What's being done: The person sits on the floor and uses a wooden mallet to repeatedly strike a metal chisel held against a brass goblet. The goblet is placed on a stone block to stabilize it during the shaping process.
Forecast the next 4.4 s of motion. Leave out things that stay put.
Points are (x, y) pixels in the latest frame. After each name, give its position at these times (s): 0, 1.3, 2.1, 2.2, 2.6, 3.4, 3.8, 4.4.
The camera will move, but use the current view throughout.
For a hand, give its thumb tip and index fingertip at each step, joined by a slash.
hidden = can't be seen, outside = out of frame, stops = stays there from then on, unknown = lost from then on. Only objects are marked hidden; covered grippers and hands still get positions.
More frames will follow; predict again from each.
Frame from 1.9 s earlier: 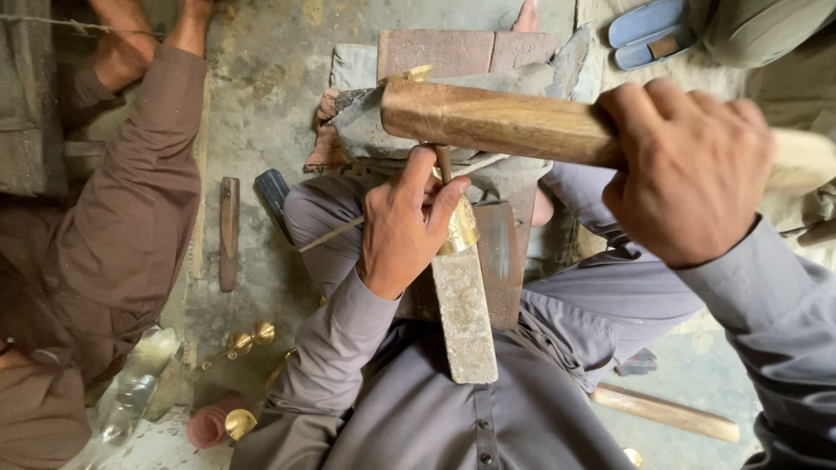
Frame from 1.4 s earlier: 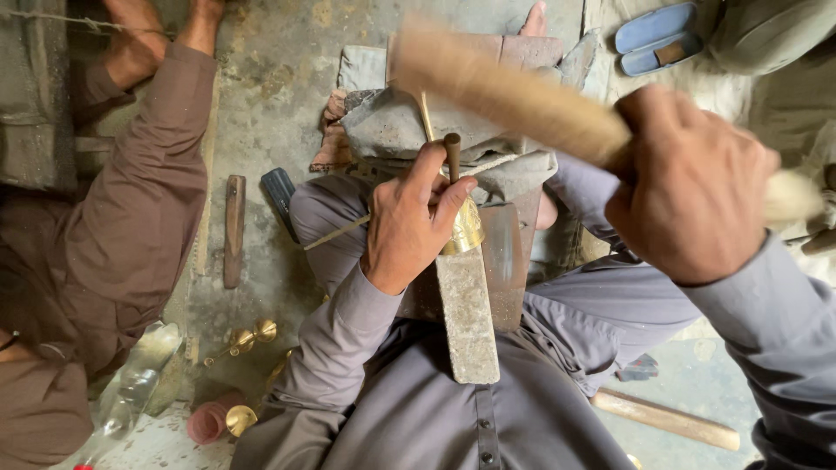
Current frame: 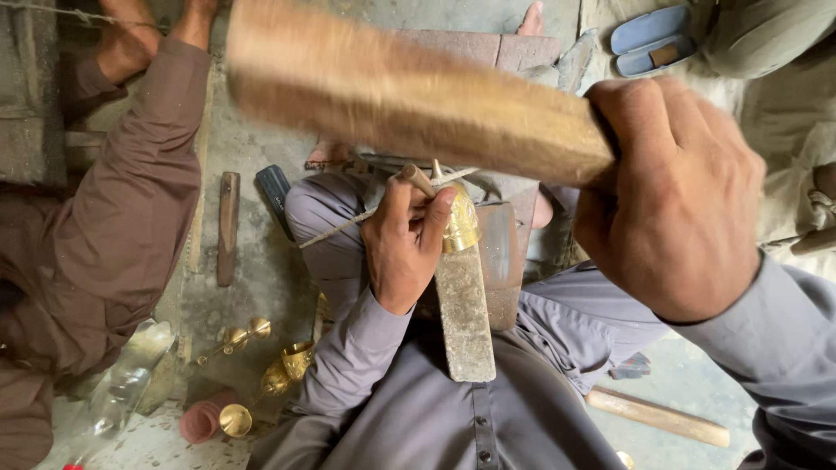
wooden mallet: (503, 128) (555, 162) (514, 169) (491, 181) (526, 161) (645, 252) (587, 260) (587, 290)
metal chisel: (425, 185) (424, 211) (391, 205) (409, 224) (404, 210) (479, 180) (474, 205) (468, 223)
engraved brass goblet: (452, 202) (452, 202) (444, 188) (441, 190) (450, 186) (371, 209) stops
left hand: (449, 195)/(427, 192) (451, 199)/(431, 191) (410, 223)/(396, 213) (428, 239)/(415, 217) (419, 227)/(410, 207) (465, 213)/(483, 164) (445, 205)/(488, 200) (442, 213)/(484, 215)
right hand: (594, 158)/(617, 138) (615, 154)/(621, 140) (466, 227)/(494, 178) (445, 226)/(473, 174) (486, 209)/(519, 188) (586, 299)/(642, 276) (577, 295)/(615, 267) (578, 301)/(611, 289)

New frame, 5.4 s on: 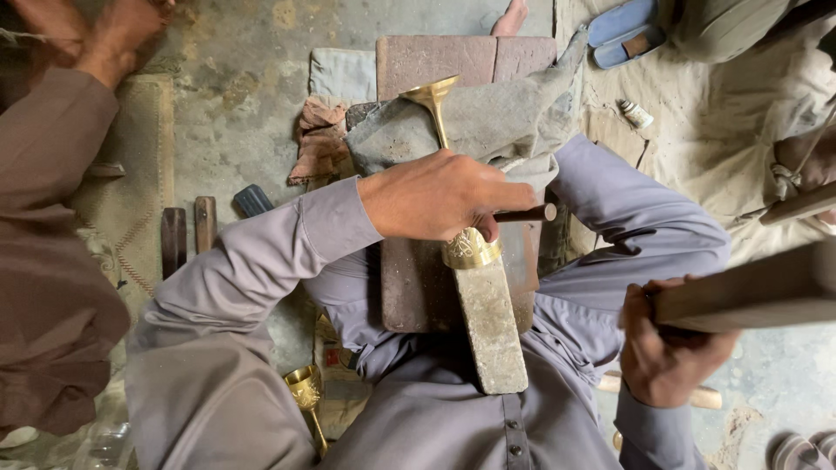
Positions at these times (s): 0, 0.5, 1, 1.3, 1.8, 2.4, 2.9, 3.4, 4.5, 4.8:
wooden mallet: (725, 298) (641, 274) (645, 285) (687, 283) (655, 240) (599, 164) (545, 179) (499, 196) (561, 132) (607, 128)
metal chisel: (520, 214) (518, 223) (517, 228) (513, 215) (457, 185) (449, 191) (406, 195) (427, 231) (426, 201) (445, 203)
engraved brass goblet: (466, 239) (466, 239) (466, 239) (466, 239) (466, 239) (466, 239) (466, 239) (489, 216) stops
left hand: (475, 210)/(552, 208) (487, 225)/(533, 217) (484, 226)/(537, 227) (486, 223)/(541, 208) (469, 206)/(467, 179) (465, 217)/(450, 189) (429, 201)/(419, 190) (449, 239)/(440, 225) (458, 200)/(426, 204) (470, 197)/(444, 199)
right hand: (632, 290)/(672, 282) (636, 290)/(669, 279) (649, 291)/(676, 278) (647, 298)/(684, 271) (657, 280)/(679, 253) (679, 199)/(679, 159) (538, 232)/(550, 189) (472, 260)/(520, 209) (596, 111)/(594, 71) (673, 118)/(648, 98)

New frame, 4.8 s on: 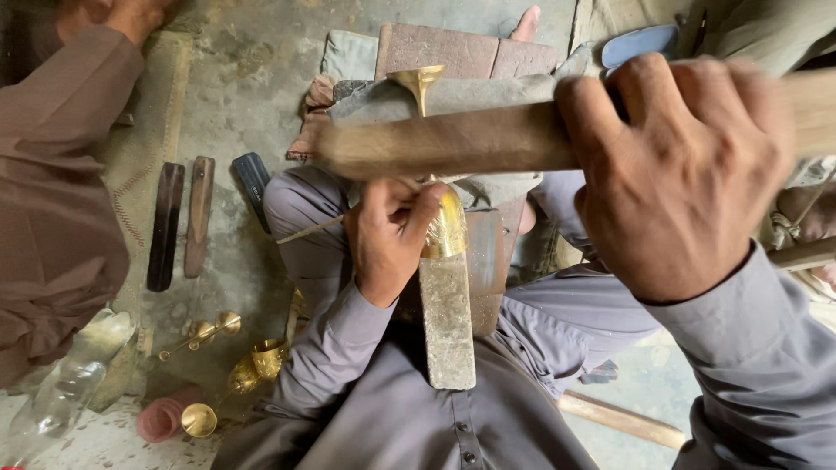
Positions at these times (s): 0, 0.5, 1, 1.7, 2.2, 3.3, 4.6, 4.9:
wooden mallet: (562, 134) (578, 104) (631, 96) (578, 192) (493, 186) (648, 232) (627, 324) (676, 348)
metal chisel: (415, 193) (431, 179) (448, 177) (441, 165) (400, 223) (521, 194) (512, 245) (500, 248)
engraved brass goblet: (441, 202) (441, 202) (441, 202) (441, 202) (442, 187) (412, 198) stops
left hand: (440, 190)/(416, 190) (457, 186)/(430, 184) (467, 192)/(445, 166) (461, 184)/(446, 157) (423, 234)/(414, 203) (500, 222)/(512, 183) (480, 233)/(514, 234) (468, 230)/(517, 241)
right hand: (624, 133)/(600, 110) (672, 151)/(649, 97) (678, 142)/(668, 124) (625, 217)/(613, 182) (441, 248)/(495, 206) (596, 280)/(625, 257) (576, 323)/(617, 316) (607, 320)/(637, 322)

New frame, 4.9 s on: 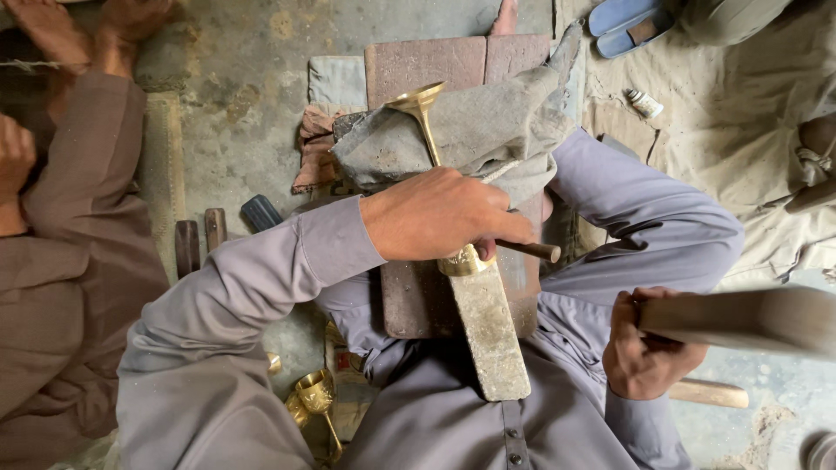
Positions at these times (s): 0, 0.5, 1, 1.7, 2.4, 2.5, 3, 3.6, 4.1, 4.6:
wooden mallet: (718, 317) (675, 250) (683, 113) (467, 53) (676, 159) (701, 155) (733, 144) (648, 100) (524, 92) (701, 140)
metal chisel: (525, 248) (434, 186) (394, 189) (395, 194) (479, 198) (479, 207) (428, 171) (462, 179) (410, 180) (470, 192)
left hand: (488, 235)/(541, 239) (453, 199)/(450, 183) (425, 196)/(400, 189) (424, 199)/(403, 196) (475, 211)/(494, 178) (477, 224)/(498, 179) (436, 194)/(437, 173) (466, 206)/(462, 178) (438, 198)/(422, 186) (475, 203)/(484, 171)
right hand: (641, 298)/(673, 296) (637, 289)/(664, 277) (678, 182)/(707, 122) (513, 42)/(497, 29) (705, 174)/(718, 130) (690, 174)/(728, 137) (714, 176)/(730, 147) (682, 127)/(664, 86) (563, 71)/(549, 43) (637, 198)/(679, 142)

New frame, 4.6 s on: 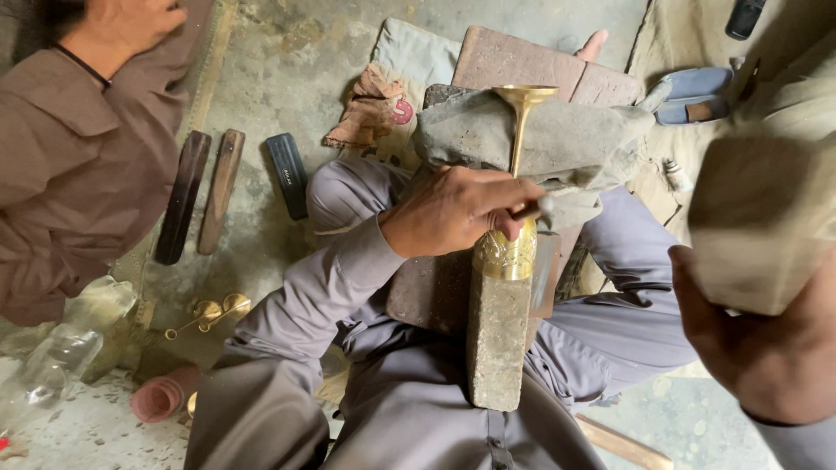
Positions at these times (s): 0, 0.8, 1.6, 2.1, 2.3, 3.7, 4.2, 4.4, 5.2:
wooden mallet: (758, 235) (718, 200) (592, 98) (609, 144) (579, 134) (693, 225) (683, 255) (703, 236) (687, 208)
metal chisel: (525, 211) (490, 181) (463, 190) (467, 198) (457, 184) (542, 205) (546, 222) (509, 182) (525, 206)
left hand: (523, 223)/(550, 197) (507, 212)/(500, 180) (492, 207)/(471, 194) (489, 211)/(469, 200) (487, 200)/(464, 195) (537, 237)/(538, 201) (536, 241)/(543, 218) (527, 213)/(505, 190) (534, 235)/(513, 211)
right hand: (679, 267)/(739, 230) (679, 285)/(768, 200) (643, 121)/(640, 70) (636, 113)/(640, 94) (666, 148)/(644, 110) (706, 251)/(725, 220) (708, 287)/(720, 256) (720, 271)/(738, 254) (729, 220)/(731, 193)

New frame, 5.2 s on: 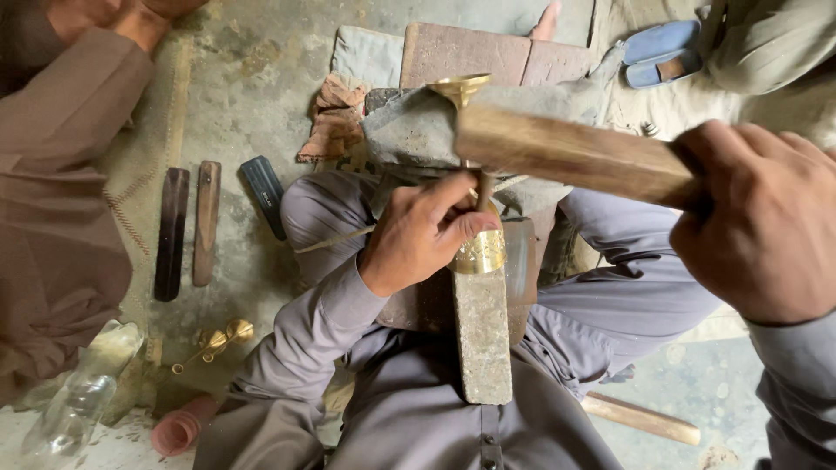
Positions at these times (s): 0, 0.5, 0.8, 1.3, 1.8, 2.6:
wooden mallet: (647, 170) (697, 225) (637, 289) (679, 302) (699, 315) (622, 170)
metal chisel: (483, 193) (532, 215) (545, 251) (522, 213) (535, 249) (474, 191)
left hand: (496, 222)/(474, 199) (515, 231)/(530, 202) (506, 226)/(550, 235) (510, 241)/(546, 194) (492, 233)/(552, 240) (492, 218)/(478, 195)
right hand: (693, 175)/(689, 146) (679, 275)/(689, 263) (640, 288)/(663, 282) (640, 310)/(665, 305) (666, 297)/(697, 289) (673, 194)/(676, 173)

